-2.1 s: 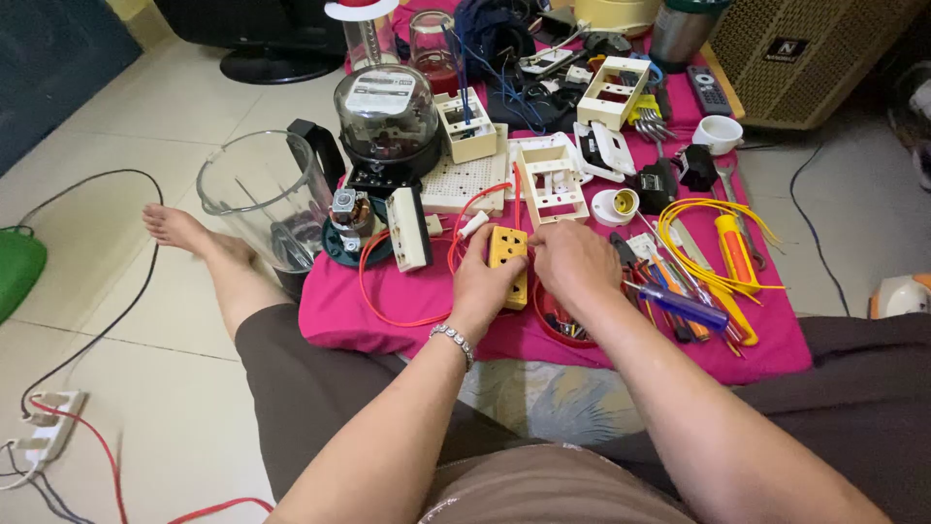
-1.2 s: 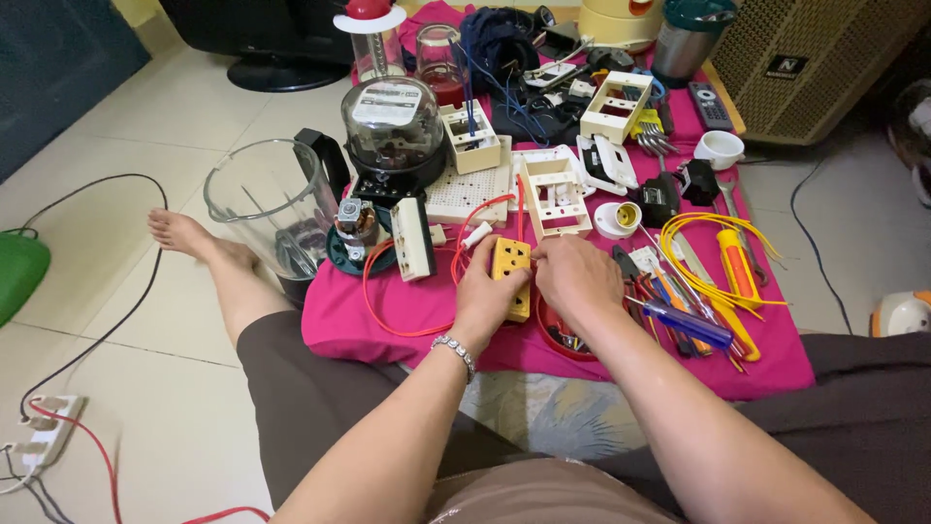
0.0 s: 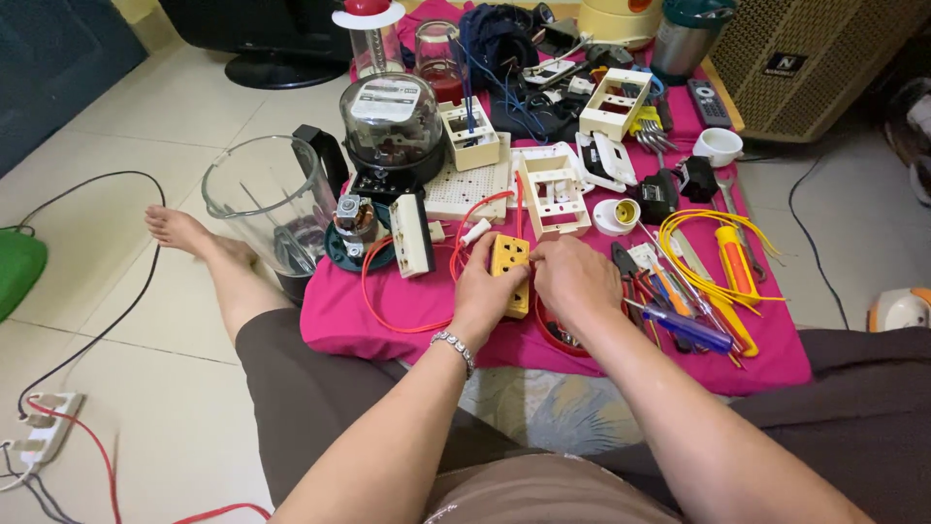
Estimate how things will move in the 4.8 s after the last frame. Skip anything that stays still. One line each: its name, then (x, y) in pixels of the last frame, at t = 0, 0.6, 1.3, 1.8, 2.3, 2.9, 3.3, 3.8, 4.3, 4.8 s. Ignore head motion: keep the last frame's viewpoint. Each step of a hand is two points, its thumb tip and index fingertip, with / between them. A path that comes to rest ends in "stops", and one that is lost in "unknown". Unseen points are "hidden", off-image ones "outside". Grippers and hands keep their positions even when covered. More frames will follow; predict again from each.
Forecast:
yellow multi-outlet socket block: (511, 271) (511, 269) (511, 256) (519, 261) (516, 235) (495, 242) (481, 253) stops
blue-handled screwdriver: (656, 313) (727, 308) (616, 245) (609, 365) (584, 355) (578, 367) (596, 378) (615, 391) (616, 375) (538, 268)
left hand: (534, 270)/(501, 235) (552, 277)/(510, 222) (521, 288)/(512, 235) (516, 292)/(526, 237) (514, 249)/(497, 268) (525, 237)/(487, 257) (507, 250)/(505, 255) (505, 250)/(490, 265) (509, 250)/(493, 264) (500, 243)/(491, 263)
right hand: (548, 260)/(532, 262) (605, 242)/(596, 231) (609, 246)/(608, 250) (546, 239)/(552, 259) (554, 234)/(556, 258) (536, 243)/(534, 277) (548, 230)/(535, 274) (545, 251)/(529, 291) (542, 284)/(546, 255) (554, 281)/(539, 266)

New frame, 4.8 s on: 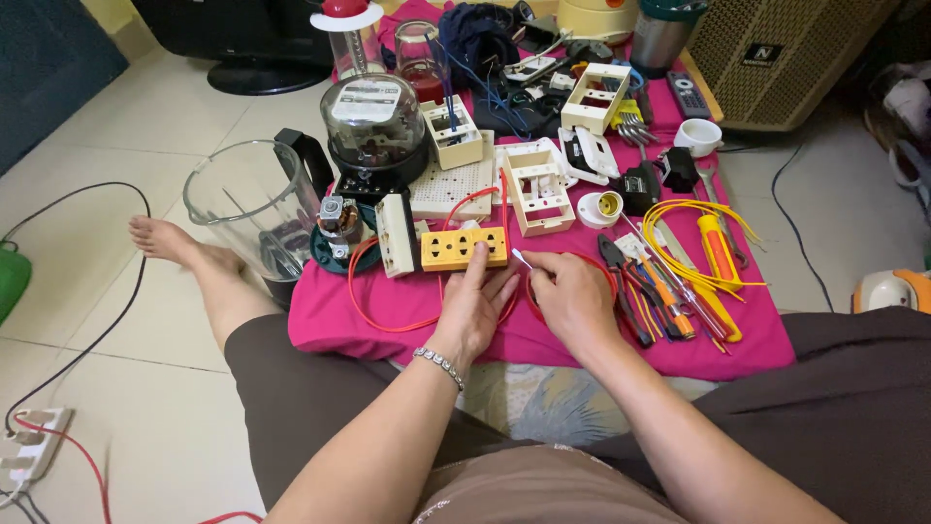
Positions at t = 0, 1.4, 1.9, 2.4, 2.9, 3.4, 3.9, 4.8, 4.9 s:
blue-handled screwdriver: (524, 262) (633, 339) (627, 332) (633, 328) (625, 323) (644, 342) (628, 323) (644, 337) (642, 339)
left hand: (484, 238)/(478, 259) (494, 249)/(482, 260) stops
right hand: (539, 274)/(524, 261) (529, 267)/(512, 261) (528, 259)/(513, 250) (533, 259)/(518, 254) (521, 253)/(504, 250) (537, 266)/(521, 255) (523, 260)/(510, 255) (536, 265)/(523, 258) (534, 269)/(519, 261)

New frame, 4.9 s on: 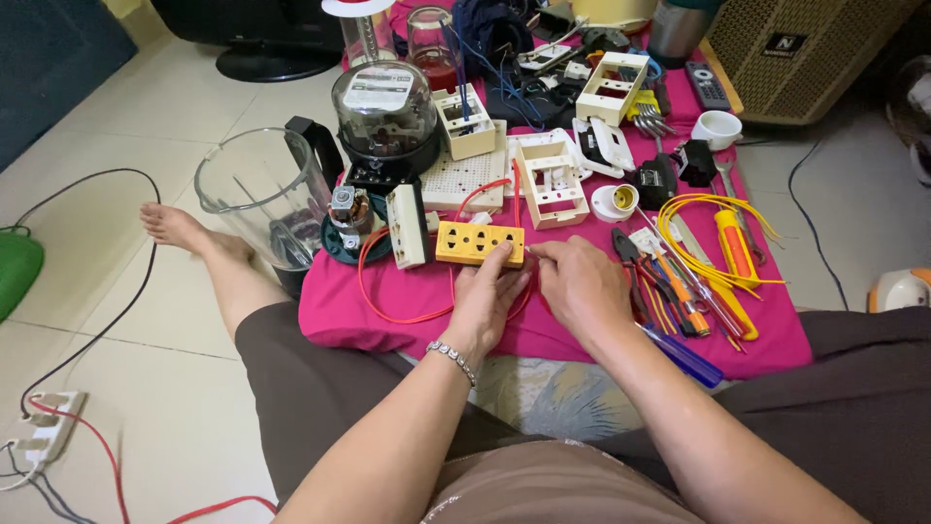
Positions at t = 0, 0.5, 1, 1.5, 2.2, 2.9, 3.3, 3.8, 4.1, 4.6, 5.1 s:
yellow multi-outlet socket block: (480, 243) (483, 244) (483, 244) (484, 244) (484, 243) (487, 244) (487, 244) (493, 229) stops
blue-handled screwdriver: (656, 336) (655, 326) (656, 325) (661, 322) (659, 319) (666, 305) (664, 308) (695, 333) (678, 340) (674, 335) (676, 328)
right hand: (546, 264)/(531, 255) (548, 257)/(532, 248) (549, 253)/(534, 244) (549, 255)/(534, 252) (548, 254)/(534, 250) (551, 249)/(537, 247) (551, 252)/(536, 253) (580, 255)/(563, 237) (563, 275)/(542, 261) (559, 277)/(539, 264) (554, 274)/(535, 268)

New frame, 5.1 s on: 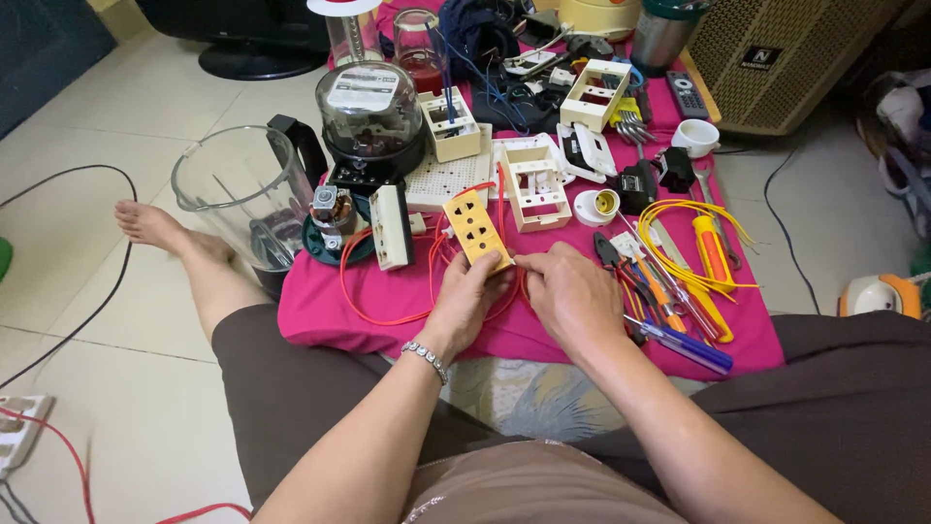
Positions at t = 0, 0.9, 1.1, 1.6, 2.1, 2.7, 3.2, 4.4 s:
blue-handled screwdriver: (655, 330) (648, 327) (647, 323) (646, 321) (647, 321) (649, 320) (645, 307) (648, 337)

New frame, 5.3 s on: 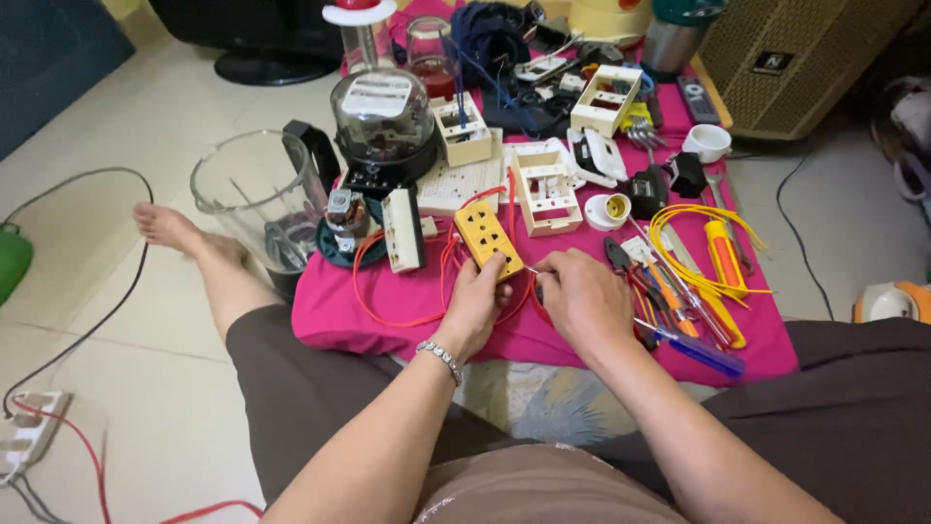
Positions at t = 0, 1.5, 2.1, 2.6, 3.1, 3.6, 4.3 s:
blue-handled screwdriver: (671, 338) (658, 336) (657, 345) (659, 338) (652, 345) (671, 291) (674, 272)
left hand: (503, 252)/(499, 260) (522, 267)/(504, 264) (526, 272)/(504, 261) stops

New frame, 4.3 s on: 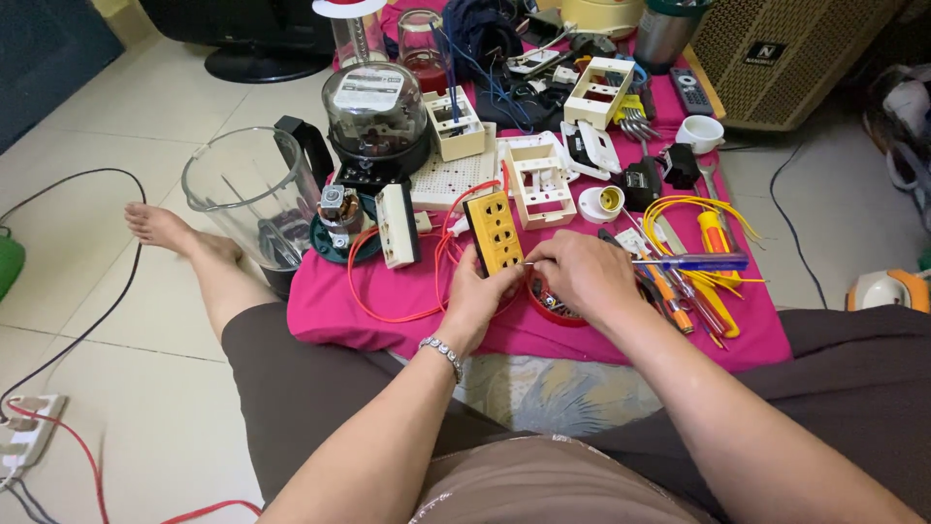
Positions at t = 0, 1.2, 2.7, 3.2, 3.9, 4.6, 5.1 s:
blue-handled screwdriver: (669, 262) (671, 274) hidden (637, 294) stops
left hand: (526, 270)/(504, 256) (492, 241)/(494, 237) (513, 265)/(496, 251) (516, 266)/(495, 254) (522, 270)/(498, 260) stops
right hand: (541, 266)/(533, 266) (614, 193)/(611, 178) (568, 266)/(558, 255) (536, 272)/(530, 262) stops

